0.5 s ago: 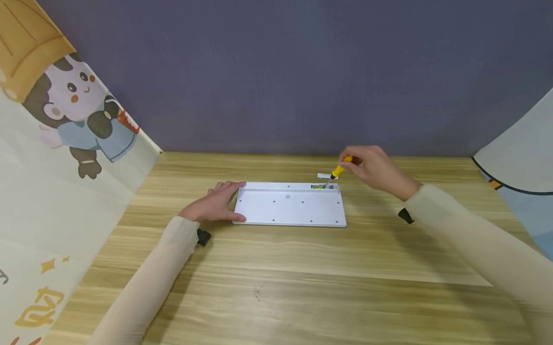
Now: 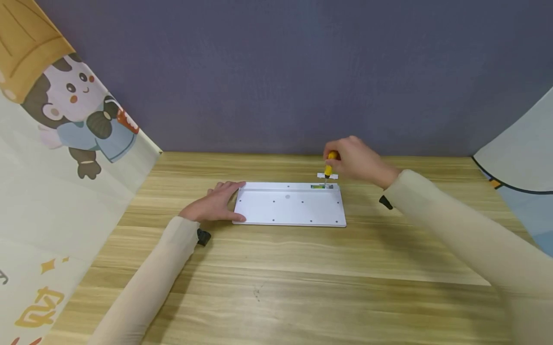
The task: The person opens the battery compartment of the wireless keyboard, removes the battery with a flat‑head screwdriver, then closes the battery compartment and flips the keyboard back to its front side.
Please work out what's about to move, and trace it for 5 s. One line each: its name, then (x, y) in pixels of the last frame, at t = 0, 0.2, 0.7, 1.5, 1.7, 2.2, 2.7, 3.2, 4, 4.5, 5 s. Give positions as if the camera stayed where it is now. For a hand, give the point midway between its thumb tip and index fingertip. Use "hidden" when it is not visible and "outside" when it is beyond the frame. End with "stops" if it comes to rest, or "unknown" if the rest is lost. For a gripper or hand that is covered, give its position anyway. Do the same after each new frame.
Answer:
yellow-handled screwdriver: (328, 170) (336, 167) (343, 173) (354, 174) (356, 177) (361, 181) (362, 181) (370, 181) (382, 186) (391, 197) (409, 207)
right hand: (330, 163) (339, 161) (352, 166) (363, 168) (365, 169) (368, 175) (369, 178) (376, 176) (390, 184) (401, 202) (407, 212)

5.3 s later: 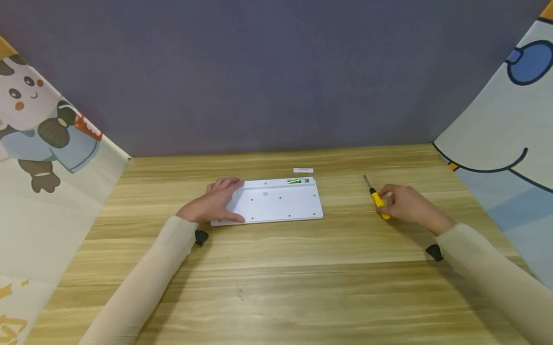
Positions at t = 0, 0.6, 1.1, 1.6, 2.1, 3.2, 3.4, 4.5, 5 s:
right hand: (383, 204) (383, 208) (377, 202) (364, 198) (342, 198) (321, 198) unknown

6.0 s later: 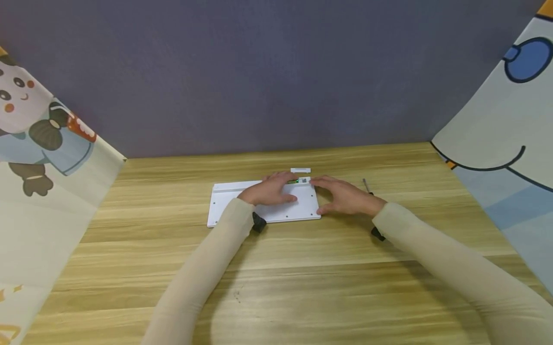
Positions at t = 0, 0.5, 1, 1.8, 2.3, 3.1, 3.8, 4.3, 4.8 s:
green battery: (293, 181) (293, 181) (292, 181) (293, 181) (293, 181) (283, 176) (262, 171) (245, 171) (238, 170)
left hand: (300, 188) (302, 186) (299, 183) (298, 181) (299, 181) (289, 177) (266, 173) (249, 172) (241, 172)

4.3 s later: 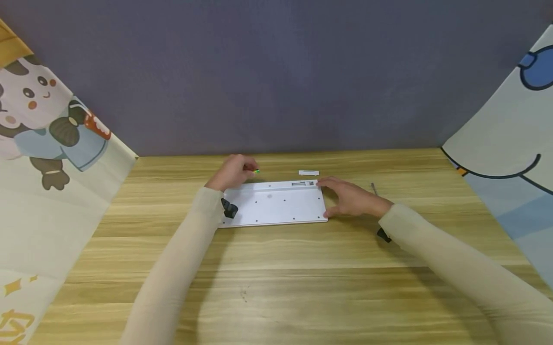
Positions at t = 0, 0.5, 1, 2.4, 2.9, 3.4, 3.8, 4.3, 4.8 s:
green battery: (255, 172) (248, 171) (242, 170) (224, 177) stops
left hand: (258, 173) (251, 172) (245, 172) (226, 175) (227, 176) (229, 176) (228, 175) stops

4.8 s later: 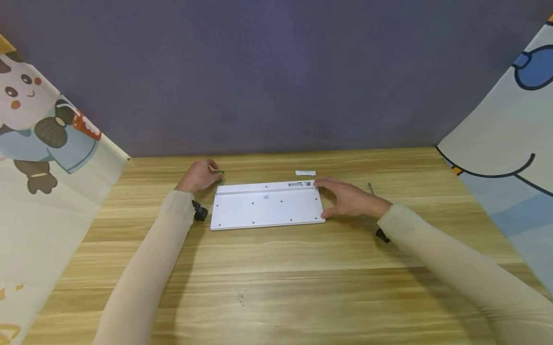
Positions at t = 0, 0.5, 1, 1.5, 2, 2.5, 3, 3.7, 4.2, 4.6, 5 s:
left hand: (221, 173) (224, 178) (226, 197) (225, 204) (225, 205) stops
right hand: (320, 200) (319, 199) (315, 194) (307, 190) (304, 185) (305, 177) (308, 173) stops

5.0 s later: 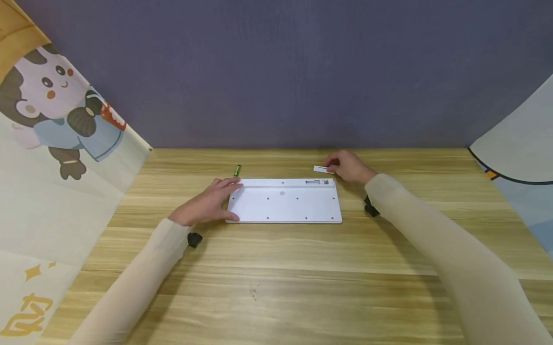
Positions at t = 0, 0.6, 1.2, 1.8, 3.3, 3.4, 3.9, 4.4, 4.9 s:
white battery cover: (324, 170) (326, 169) (322, 171) (317, 179) (318, 182) stops
right hand: (329, 168) (332, 167) (327, 169) (323, 178) (321, 182) (321, 182) (320, 183) (319, 186) (318, 190)

